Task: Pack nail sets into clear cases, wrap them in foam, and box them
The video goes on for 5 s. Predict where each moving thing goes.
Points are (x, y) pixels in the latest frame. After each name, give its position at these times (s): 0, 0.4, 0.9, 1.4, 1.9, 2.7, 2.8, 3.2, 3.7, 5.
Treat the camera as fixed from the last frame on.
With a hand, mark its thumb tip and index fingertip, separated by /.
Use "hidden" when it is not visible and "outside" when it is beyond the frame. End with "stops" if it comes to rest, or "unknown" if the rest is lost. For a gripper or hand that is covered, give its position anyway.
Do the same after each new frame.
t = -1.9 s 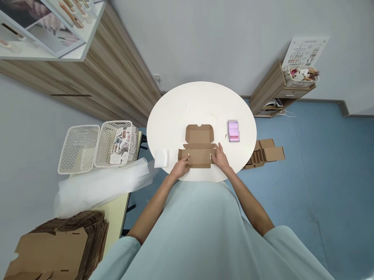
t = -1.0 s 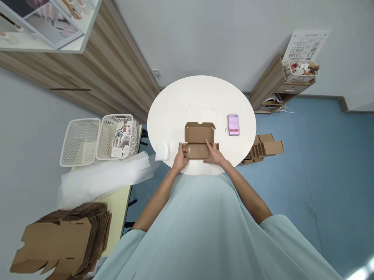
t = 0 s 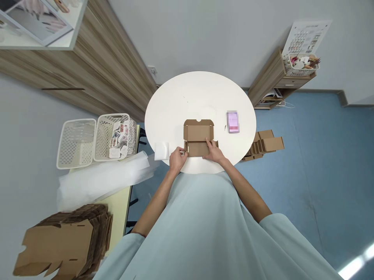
white foam-wrapped packet: (161, 151) (161, 151) (161, 151) (161, 151) (161, 151) (162, 150) (163, 149) (175, 150) (200, 150) (203, 145)
left hand: (186, 152)/(184, 151) (188, 151)/(187, 150) (187, 152)/(188, 151) (188, 151)/(188, 150) (189, 153)/(190, 151) (165, 151)/(155, 149) (165, 151)/(155, 148) (174, 150)/(165, 149) (197, 149)/(189, 147) (185, 138)/(181, 133)
right hand: (203, 157)/(205, 137) (203, 159)/(204, 138) (211, 150)/(214, 141) (211, 149)/(213, 150) (213, 148)/(212, 150) (214, 150)/(216, 153) (214, 150)/(215, 153) (212, 146)/(211, 149) (203, 150)/(203, 147) (216, 134)/(216, 131)

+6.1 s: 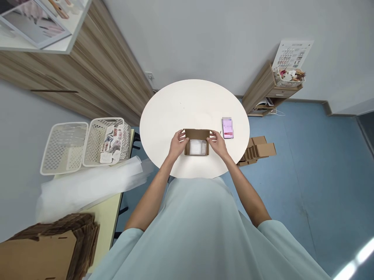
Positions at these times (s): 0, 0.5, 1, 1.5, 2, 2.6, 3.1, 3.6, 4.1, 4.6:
brown cardboard mailer box: (197, 141) (196, 150) (197, 153) (197, 154) (197, 156) (197, 154) (200, 159) (201, 158) (202, 155) (203, 155)
left hand: (187, 138)/(183, 129) (187, 158)/(184, 150) (185, 161)/(188, 155) (187, 162)/(188, 160) (185, 162)/(186, 160) (184, 164)/(185, 156) (186, 160)/(186, 159) (187, 160)/(187, 155) stops
right hand: (208, 138)/(210, 130) (208, 160)/(208, 153) (210, 164)/(208, 160) (204, 165)/(208, 163) (210, 163)/(208, 162) (209, 162)/(210, 156) (213, 157)/(211, 158) (212, 159)/(211, 153) stops

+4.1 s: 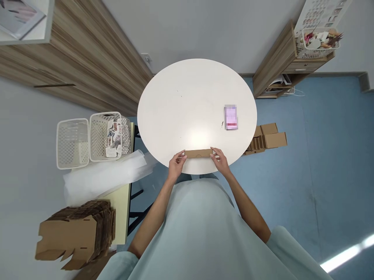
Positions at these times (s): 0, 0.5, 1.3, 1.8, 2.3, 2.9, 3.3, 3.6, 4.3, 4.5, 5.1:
brown cardboard mailer box: (198, 153) (198, 153) (224, 175) (256, 172) (290, 140) (281, 134) (278, 136) (280, 136) (281, 140) stops
left hand: (186, 155)/(185, 151) (188, 154)/(186, 150) (217, 185)/(213, 178) (247, 180)/(240, 172) (278, 147)/(274, 142) (276, 141)/(271, 137) (275, 144)/(268, 138) (274, 146)/(268, 141) (256, 162)/(250, 162) (237, 173)/(233, 173) (175, 191)/(176, 190)
right hand: (211, 154)/(209, 148) (211, 153)/(210, 147) (237, 181)/(235, 171) (271, 181)/(266, 172) (303, 146)/(295, 143) (291, 137)/(287, 137) (287, 139)/(284, 138) (291, 139)/(288, 137) (274, 151)/(271, 150) (252, 159)/(251, 157) (183, 174)/(186, 171)

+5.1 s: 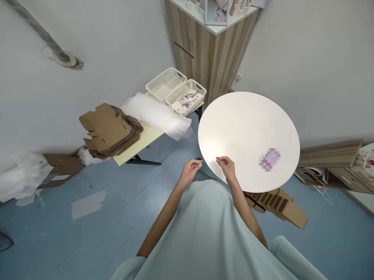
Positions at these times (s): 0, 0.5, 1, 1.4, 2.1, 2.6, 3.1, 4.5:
card of press-on nails: hidden hidden hidden (182, 100) (186, 98) (217, 123) (229, 143) (219, 129)
left hand: (203, 164)/(201, 165) (185, 127)/(182, 131) (180, 109)/(179, 111) (180, 103)/(180, 106) (183, 98)/(183, 100) (214, 125)/(211, 130) (223, 138)/(227, 147) (214, 129)/(219, 132)
right hand: (217, 159)/(218, 160) (202, 129)/(203, 132) (203, 121)/(205, 125) (199, 125)/(202, 129) (197, 124)/(199, 129) (221, 126)/(218, 130) (239, 142)/(233, 146) (229, 127)/(225, 132)

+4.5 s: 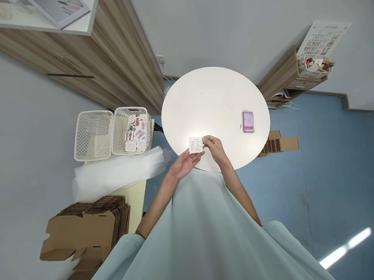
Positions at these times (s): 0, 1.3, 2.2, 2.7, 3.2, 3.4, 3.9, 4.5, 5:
card of press-on nails: (196, 145) (194, 145) (196, 148) (197, 148) (199, 146) (199, 144) (189, 148) (183, 148) (183, 149)
left hand: (192, 150)/(197, 144) (188, 148)/(187, 146) (186, 143)/(190, 146) (190, 142)/(191, 141) (193, 145)/(193, 144) (193, 147)/(193, 150) (182, 149)/(183, 153) (162, 153)/(164, 155) (126, 153)/(132, 153)
right hand: (203, 138)/(202, 143) (197, 139)/(197, 144) (201, 147)/(200, 148) (201, 153)/(205, 152) (204, 144)/(205, 147) (204, 138)/(205, 143) (186, 151)/(184, 141) (180, 152)/(177, 142) (173, 152)/(171, 142)

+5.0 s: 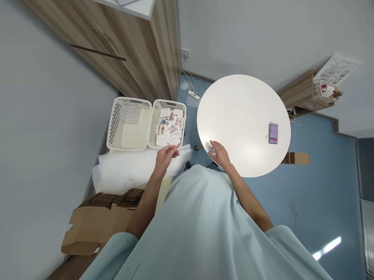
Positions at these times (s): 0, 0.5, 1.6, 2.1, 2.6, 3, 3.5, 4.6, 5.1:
clear plastic case: hidden hidden (144, 121) (224, 143) (237, 149) (243, 154) (242, 157) (233, 155) (201, 158)
left hand: (178, 147)/(178, 147) (131, 125)/(126, 117) (150, 122)/(145, 121) (221, 143)/(215, 141) (241, 149)/(229, 141) (249, 156)/(238, 147) (246, 159)/(237, 151) (233, 160)/(227, 148) (200, 159)/(194, 154)
right hand: (210, 152)/(209, 141) (200, 149)/(199, 137) (208, 149)/(209, 136) (231, 144)/(230, 145) (241, 151)/(241, 153) (248, 162)/(240, 150) (248, 164)/(240, 155) (239, 146)/(234, 151) (215, 151)/(216, 143)

